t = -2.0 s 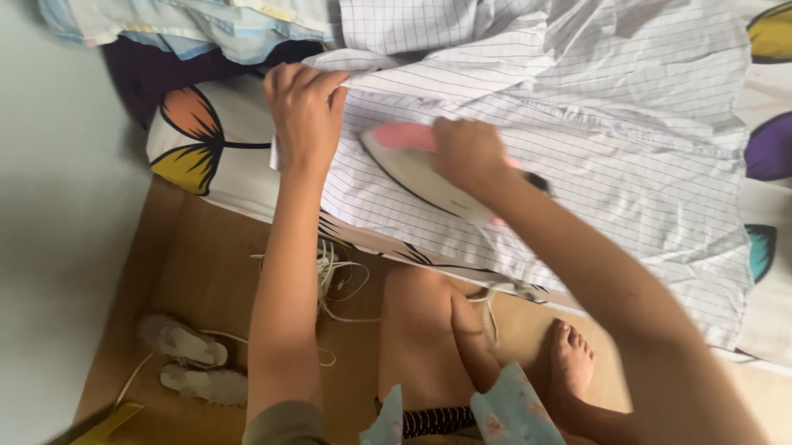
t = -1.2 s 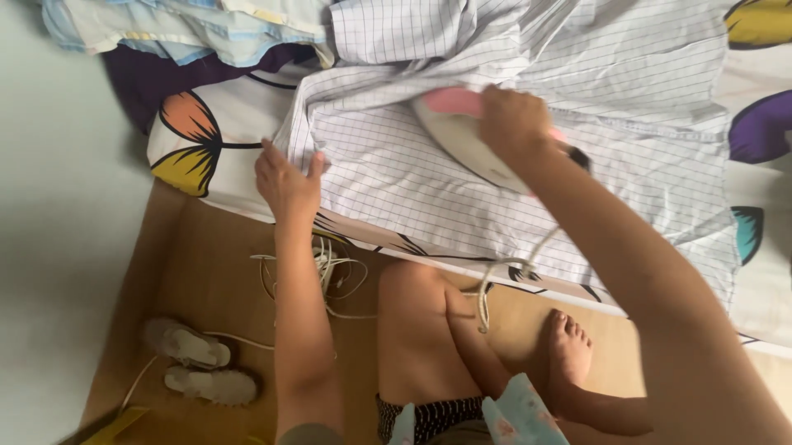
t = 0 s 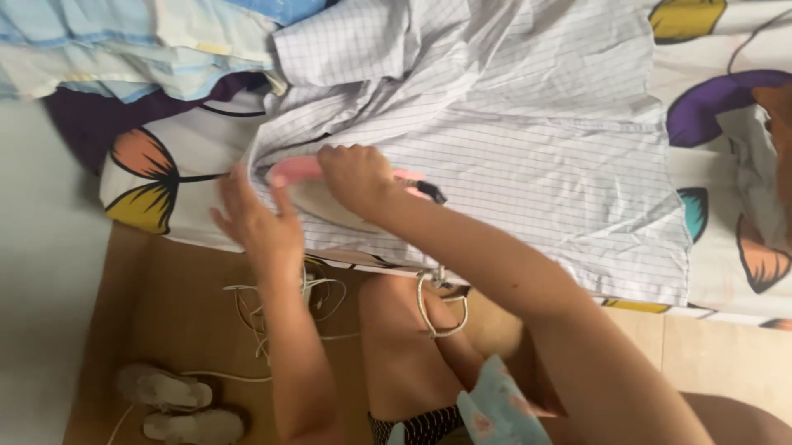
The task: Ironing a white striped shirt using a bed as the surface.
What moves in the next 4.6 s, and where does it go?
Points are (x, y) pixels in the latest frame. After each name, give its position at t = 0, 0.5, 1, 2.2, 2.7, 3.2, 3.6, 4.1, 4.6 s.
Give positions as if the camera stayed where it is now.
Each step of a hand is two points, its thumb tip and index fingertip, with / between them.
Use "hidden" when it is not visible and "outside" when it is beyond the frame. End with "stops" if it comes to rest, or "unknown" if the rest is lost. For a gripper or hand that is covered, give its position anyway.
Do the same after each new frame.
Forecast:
pink and white iron: (337, 192) (529, 154) (484, 254) (358, 245) (407, 240) (382, 246) (525, 240) (453, 211) (484, 180)
white striped shirt: (476, 136) (452, 151) (452, 151) (443, 151) (448, 151) (450, 147) (457, 150) stops
left hand: (278, 181)/(238, 167) (404, 211)/(371, 180) (302, 205)/(256, 184) (191, 223)/(234, 174) (199, 221)/(239, 175) (241, 219)/(252, 184) (407, 282)/(380, 243) (414, 290)/(389, 252) (459, 271)/(429, 224)
right hand: (338, 171)/(337, 162) (543, 139)/(548, 128) (493, 256)/(503, 243) (368, 249)/(368, 248) (412, 238)/(417, 238) (394, 247)/(390, 242) (533, 235)/(548, 229) (458, 204)/(468, 187) (501, 162)/(499, 151)

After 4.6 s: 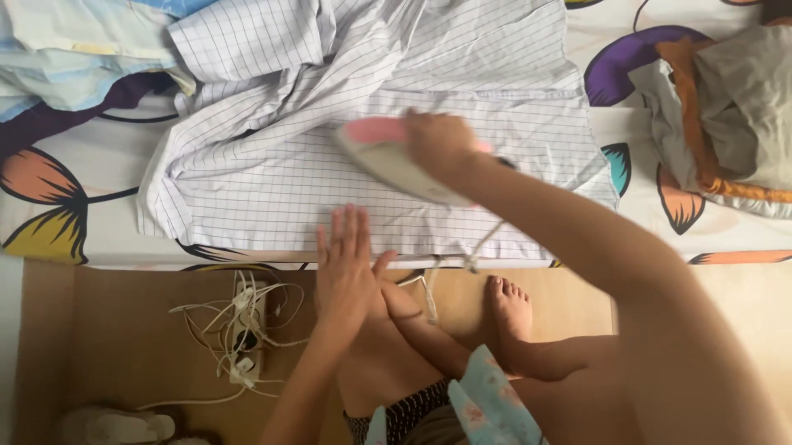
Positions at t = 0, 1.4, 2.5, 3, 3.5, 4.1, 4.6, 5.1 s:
pink and white iron: (406, 157) (486, 110) (584, 223) (498, 214) (600, 235) (602, 201) (503, 158) (614, 151)
left hand: (392, 249)/(355, 208) (510, 192)/(510, 169) (456, 258)/(450, 226) (410, 261)/(388, 201) (485, 284)/(461, 216) (534, 291)/(521, 233) (505, 259)/(482, 212) (503, 266)/(486, 212)
right hand: (418, 136)/(415, 126) (491, 92)/(492, 82) (586, 246)/(607, 224) (488, 224)/(514, 210) (596, 254)/(621, 237) (590, 197)/(612, 194) (480, 137)/(501, 133) (599, 126)/(623, 140)

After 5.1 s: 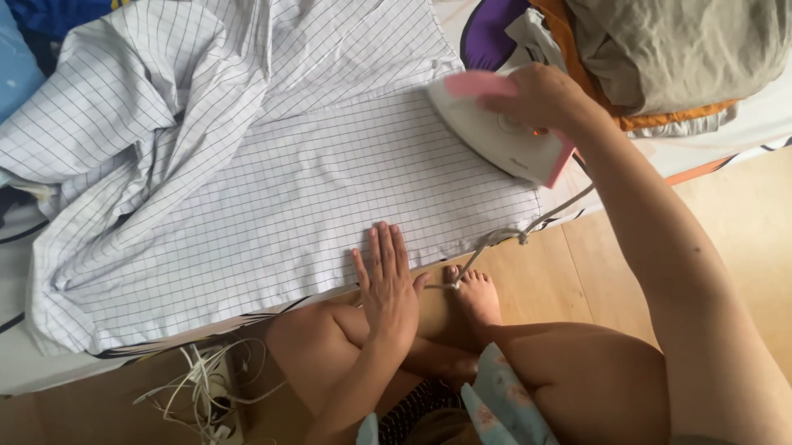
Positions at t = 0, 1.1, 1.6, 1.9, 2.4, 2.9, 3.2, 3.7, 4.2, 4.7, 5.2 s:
pink and white iron: (505, 126) (429, 175) (510, 124) (491, 69) (508, 169) (410, 215) (497, 181) (608, 90) (597, 108) (622, 122) (622, 122)
white striped shirt: (260, 161) (260, 161) (260, 161) (260, 161) (260, 161) (260, 161) (260, 161) (260, 161) (283, 145) (151, 284) (219, 77)
left hand: (429, 273)/(392, 226) (429, 246)/(380, 210) (427, 251)/(392, 203) (398, 247)/(390, 202) (400, 262)/(368, 209) (364, 273)/(270, 255) (442, 244)/(376, 208) (459, 225)/(456, 212) (446, 228)/(447, 222) (372, 411)/(376, 395) (422, 101)/(270, 40)
right hand: (481, 106)/(512, 111) (432, 152)/(456, 144) (499, 113)/(524, 109) (447, 72)/(476, 68) (480, 188)/(492, 171) (368, 259)/(398, 228) (445, 213)/(472, 189) (538, 125)/(554, 91) (529, 144)/(509, 100) (390, 81)/(395, 79) outside

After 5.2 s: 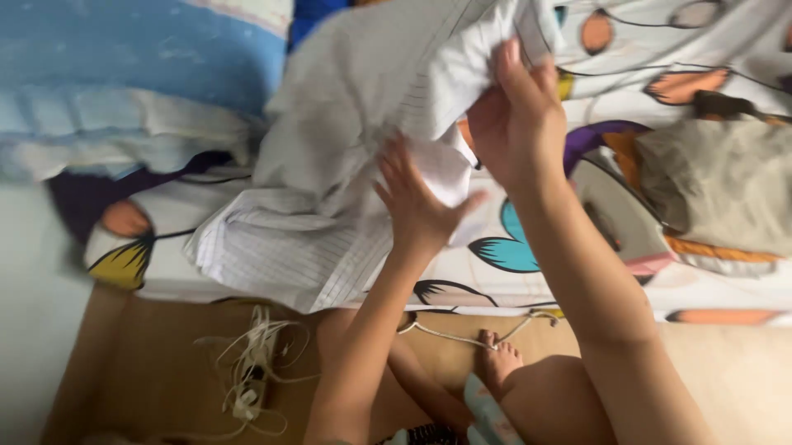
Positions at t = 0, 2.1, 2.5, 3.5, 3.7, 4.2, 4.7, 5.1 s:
pink and white iron: (619, 225) (619, 225) (619, 225) (619, 225) (619, 225) (619, 225) (619, 225) (654, 220)
white striped shirt: (359, 155) (328, 118) (386, 83) (413, 246) (423, 250) (431, 239) (426, 242) (384, 238)
left hand: (476, 192)/(391, 140) (126, 76)/(119, 60) unknown
right hand: (504, 55)/(501, 38) (519, 42)/(533, 22) (707, 84)/(719, 52) (449, 273)/(435, 247) (465, 271)/(462, 269) (601, 312)/(592, 324) (551, 296)/(550, 281) (581, 258)/(581, 239)

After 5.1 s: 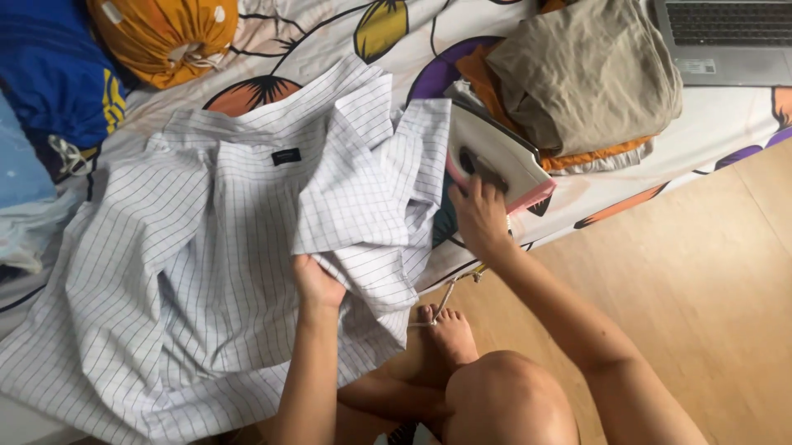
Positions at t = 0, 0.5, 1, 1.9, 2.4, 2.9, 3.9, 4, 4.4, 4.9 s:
pink and white iron: (495, 161) (420, 267) (291, 319) (24, 249) (54, 223) (56, 236) (47, 314) (50, 311) (37, 306) outside
white striped shirt: (247, 253) (258, 255) (255, 271) (264, 281) (254, 274) (239, 271) (264, 269) (266, 268) (259, 275) (225, 280)
left hand: (302, 230)/(327, 210) (375, 228)/(391, 228) (462, 312)/(464, 269) (165, 187)/(147, 176) (96, 251)/(96, 229) (139, 267)/(108, 248) (121, 323)/(79, 313) (134, 319)/(85, 313) (134, 321)/(90, 308) (16, 388)/outside
right hand: (464, 204)/(459, 185) (573, 211)/(612, 157) (547, 231)/(562, 175) (247, 217)/(260, 204) (233, 185)/(235, 170) (172, 195)/(182, 186) (135, 264)/(145, 245) (145, 255)/(152, 236) (246, 204)/(256, 200) (128, 316)/(135, 305)

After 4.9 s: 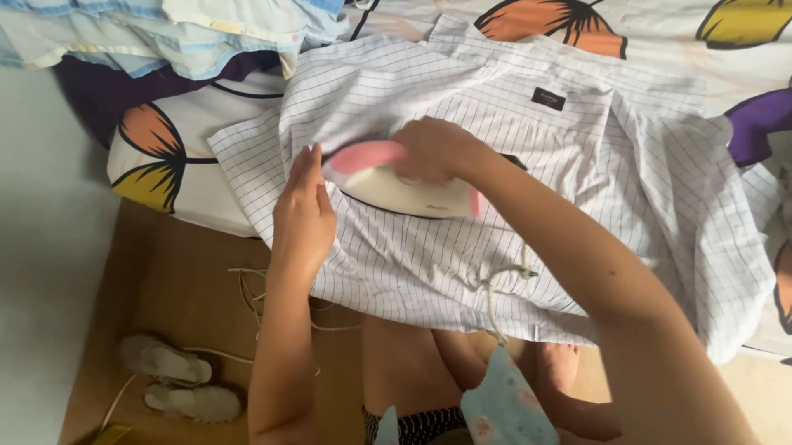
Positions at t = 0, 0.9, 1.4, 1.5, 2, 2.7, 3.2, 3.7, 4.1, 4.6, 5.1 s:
pink and white iron: (406, 179) (554, 154) (465, 101) (474, 102) (630, 228) (676, 250) (656, 261) (645, 219) (637, 222) (636, 132) (632, 236)
white striped shirt: (495, 198) (493, 204) (504, 185) (512, 185) (510, 190) (495, 199) (495, 196) (524, 188) (527, 192) (522, 185) (499, 187)
left hand: (320, 180)/(314, 145) (411, 81)/(412, 74) (437, 44)/(441, 31) (447, 45)/(452, 32) (567, 89)/(571, 73) (572, 68)/(571, 50) (670, 117)/(682, 97) (692, 75)/(704, 51) (649, 106)/(684, 46) (564, 78)/(577, 22) (489, 68)/(482, 56)
right hand: (409, 176)/(409, 169) (564, 145)/(567, 140) (467, 86)/(470, 72) (477, 88)/(477, 81) (634, 212)/(630, 223) (674, 241)/(665, 250) (662, 252)/(650, 259) (649, 206)/(642, 223) (643, 201)/(636, 217) (635, 107)/(631, 124) (637, 227)/(631, 226)

